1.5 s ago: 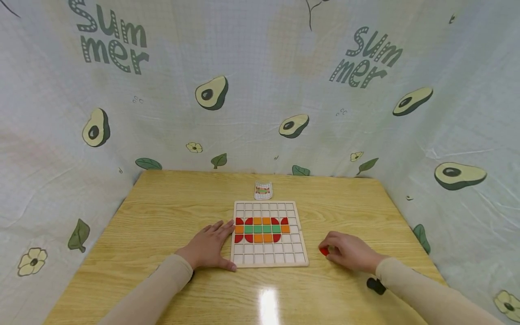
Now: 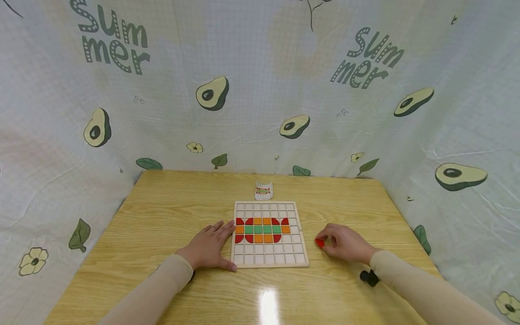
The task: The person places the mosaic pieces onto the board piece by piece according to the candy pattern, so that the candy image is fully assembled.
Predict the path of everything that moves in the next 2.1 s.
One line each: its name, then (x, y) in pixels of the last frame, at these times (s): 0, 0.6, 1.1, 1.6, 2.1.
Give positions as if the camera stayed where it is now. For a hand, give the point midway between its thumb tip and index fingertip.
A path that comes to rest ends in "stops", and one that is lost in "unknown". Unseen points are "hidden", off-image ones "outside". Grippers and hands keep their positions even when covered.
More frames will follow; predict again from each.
red quarter-circle mosaic piece: (320, 243) (291, 236) (287, 237) (287, 237) hidden
right hand: (323, 247) (294, 241) (290, 242) (289, 242) unknown

